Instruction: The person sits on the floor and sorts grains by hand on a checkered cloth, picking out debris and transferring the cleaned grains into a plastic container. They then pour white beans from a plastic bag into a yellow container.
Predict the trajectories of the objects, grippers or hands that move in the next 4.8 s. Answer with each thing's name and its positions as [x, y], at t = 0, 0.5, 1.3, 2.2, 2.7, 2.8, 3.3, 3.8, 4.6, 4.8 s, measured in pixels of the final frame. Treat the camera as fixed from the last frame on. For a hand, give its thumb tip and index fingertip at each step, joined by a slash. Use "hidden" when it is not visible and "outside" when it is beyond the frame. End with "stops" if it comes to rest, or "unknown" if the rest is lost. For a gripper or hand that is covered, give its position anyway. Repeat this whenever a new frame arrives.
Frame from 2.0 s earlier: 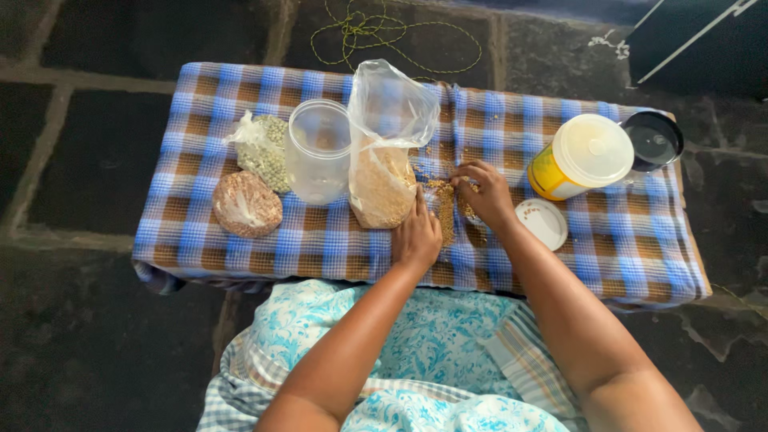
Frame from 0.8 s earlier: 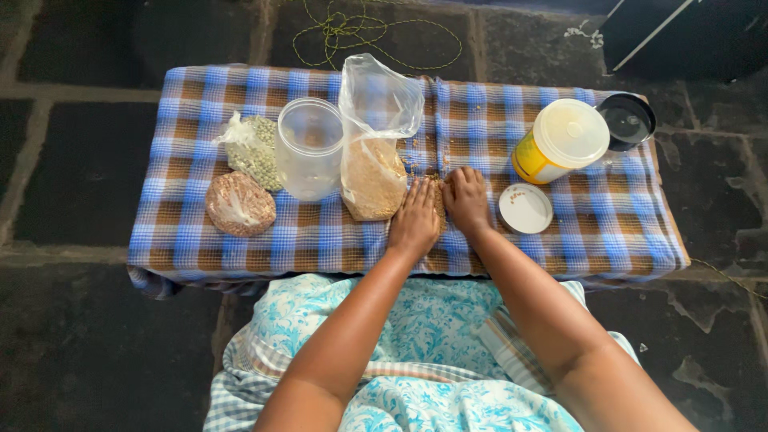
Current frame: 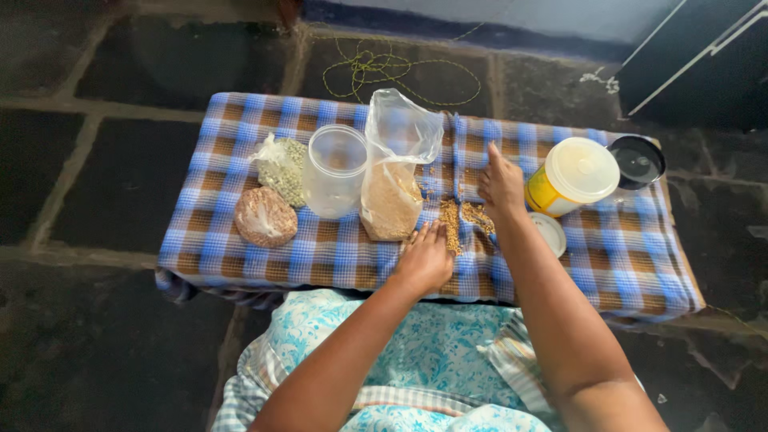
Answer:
left hand: [452, 252]/[439, 222] [444, 254]/[446, 241] [426, 263]/[425, 262] [436, 271]/[432, 264] [476, 275]/[473, 257] [477, 280]/[474, 260] [490, 291]/[492, 260] [463, 231]/[458, 221] [473, 213]/[465, 214] [467, 210]/[462, 212]
right hand: [493, 148]/[492, 173] [408, 115]/[406, 115] [424, 234]/[431, 216] [473, 174]/[479, 198] [384, 117]/[396, 123] [395, 109]/[395, 109] [481, 201]/[497, 187] [510, 201]/[498, 193] [490, 204]/[471, 199] [477, 204]/[467, 208]

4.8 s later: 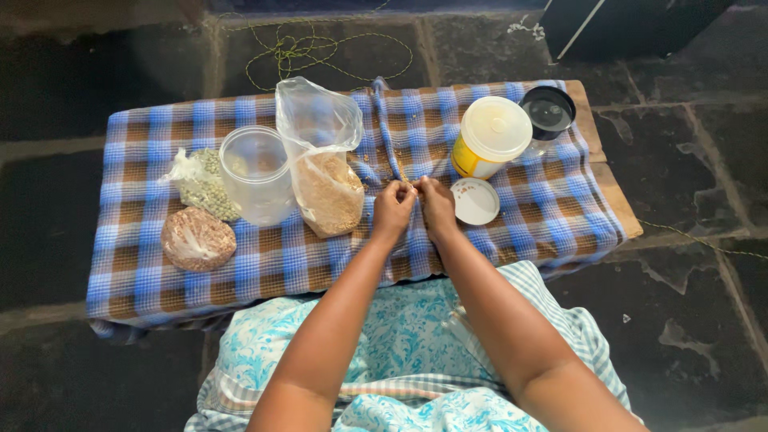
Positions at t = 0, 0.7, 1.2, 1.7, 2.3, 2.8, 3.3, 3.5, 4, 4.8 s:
loose tan grains: [414, 192] [458, 188] [436, 154] [406, 187] [406, 187] [406, 187] [406, 187] [406, 187] [405, 188] [398, 185]
left hand: [414, 190]/[410, 192] [412, 201]/[405, 201] [418, 245]/[410, 218] [419, 246]/[409, 215] [411, 247]/[401, 215] [411, 244]/[400, 210] [392, 206]/[352, 182] [393, 205]/[352, 181] [395, 205]/[371, 182] [401, 202]/[385, 178]
right hand: [425, 181]/[417, 187] [465, 151]/[457, 176] [440, 114]/[442, 125] [419, 66]/[405, 65] [592, 179]/[599, 182] [621, 178]/[627, 176] [432, 233]/[469, 184] [431, 220]/[475, 180] [430, 184]/[458, 162] [418, 183]/[412, 174]

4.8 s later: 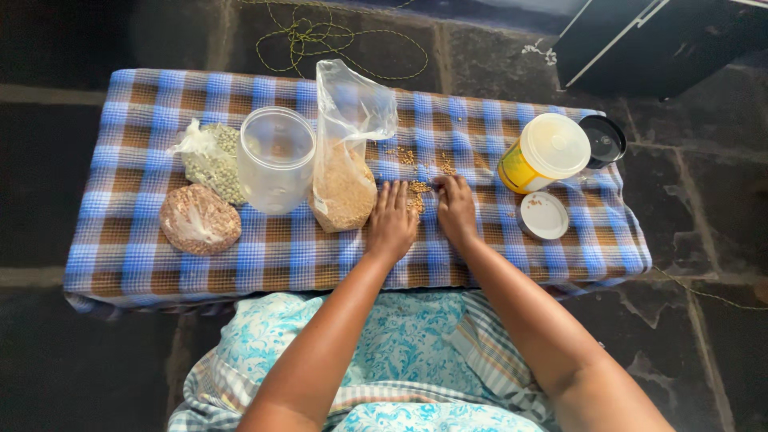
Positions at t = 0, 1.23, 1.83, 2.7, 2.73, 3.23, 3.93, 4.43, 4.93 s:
loose tan grains: [421, 190] [412, 189] [415, 201] [416, 198] [416, 198] [413, 201] [417, 201] [418, 197] [413, 208]
left hand: [420, 208]/[406, 180] [414, 202]/[399, 174] [407, 199]/[380, 172] [411, 218]/[398, 175] [411, 218]/[399, 175] [402, 211]/[389, 170] [399, 212]/[395, 172] [406, 216]/[419, 197] [398, 211]/[404, 198]
right hand: [439, 190]/[434, 181] [404, 171]/[413, 136] [408, 187]/[396, 175] [430, 190]/[425, 182] [426, 190]/[422, 182] [425, 189]/[410, 179] [447, 196]/[429, 195] [433, 193]/[418, 181] [420, 199]/[408, 188]

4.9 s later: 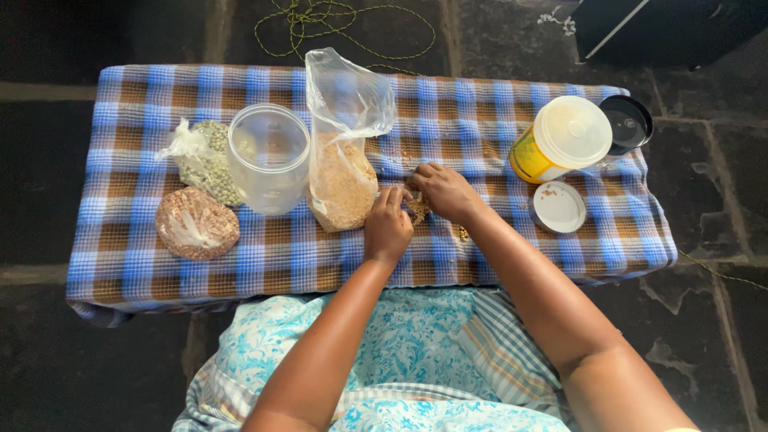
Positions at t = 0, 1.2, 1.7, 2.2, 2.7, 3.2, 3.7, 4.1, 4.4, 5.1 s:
loose tan grains: [416, 205] [427, 210] [424, 213] [423, 205] [434, 195] [430, 217] [431, 223] [432, 199] [422, 199] [419, 197]
left hand: [400, 209]/[406, 195] [416, 220]/[421, 178] [415, 231]/[410, 196] [390, 254]/[389, 206] [378, 261]/[391, 222] [386, 229]/[388, 200] [384, 227]/[385, 198] [409, 269]/[396, 214] [391, 298]/[396, 220] [408, 259]/[398, 237]
right hand: [424, 194]/[411, 183] [459, 205]/[449, 194] [461, 208]/[455, 195] [405, 221]/[411, 214] [432, 194]/[442, 203] [462, 146]/[468, 164] [394, 88]/[392, 81] [430, 210]/[470, 191] [406, 221]/[433, 187] [411, 227]/[406, 200]

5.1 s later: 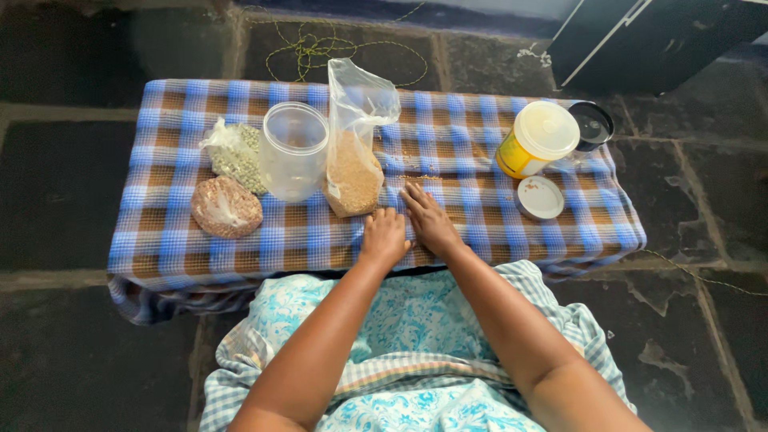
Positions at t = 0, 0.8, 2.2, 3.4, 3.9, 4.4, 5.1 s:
open clear plastic bag of tan grains: [356, 142] [356, 142] [356, 142] [356, 142] [356, 142] [349, 158] [457, 175]
loose tan grains: [416, 185] [427, 204] [405, 176] [415, 210] [403, 209] stops
left hand: [408, 243]/[398, 224] [412, 250]/[398, 230] [401, 243]/[396, 235] [406, 247]/[396, 233] [410, 234]/[397, 226] [393, 213]/[396, 208] [320, 169]/[295, 135]
right hand: [410, 213]/[405, 189] [448, 196]/[444, 190] [409, 180]/[411, 177] [430, 230]/[420, 224] [418, 105]/[413, 95] [377, 165]/[382, 154] [495, 153]/[489, 140]

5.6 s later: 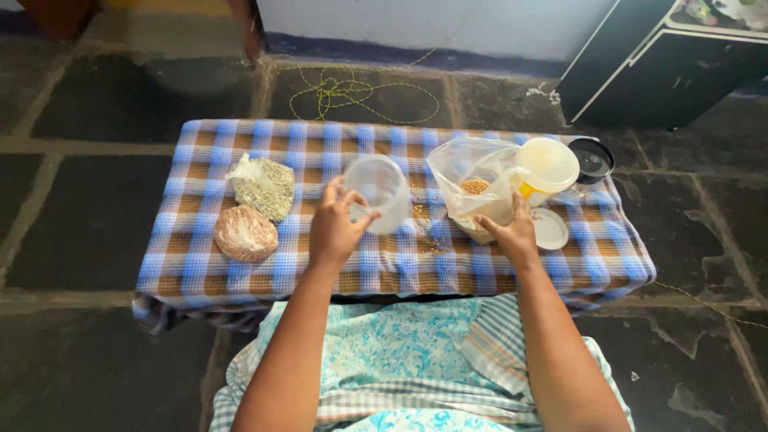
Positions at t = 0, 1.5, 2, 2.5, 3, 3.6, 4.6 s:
open clear plastic bag of tan grains: [475, 190] [476, 188] [471, 193] [474, 204] [482, 200] [480, 189] [513, 155]
clear plastic jar: [374, 194] [402, 225] stops
left hand: [379, 216]/[364, 208] [354, 424]/[345, 397] [451, 331]/[459, 302] [509, 212]/[502, 198] [510, 189]/[495, 187] [513, 172]/[506, 172] [475, 132]/[489, 103]
right hand: [481, 219]/[514, 188] [478, 240]/[500, 216] [475, 249]/[509, 217] [472, 257]/[500, 234] [500, 229]/[500, 225] [475, 237]/[494, 216] [576, 133]/[575, 123]

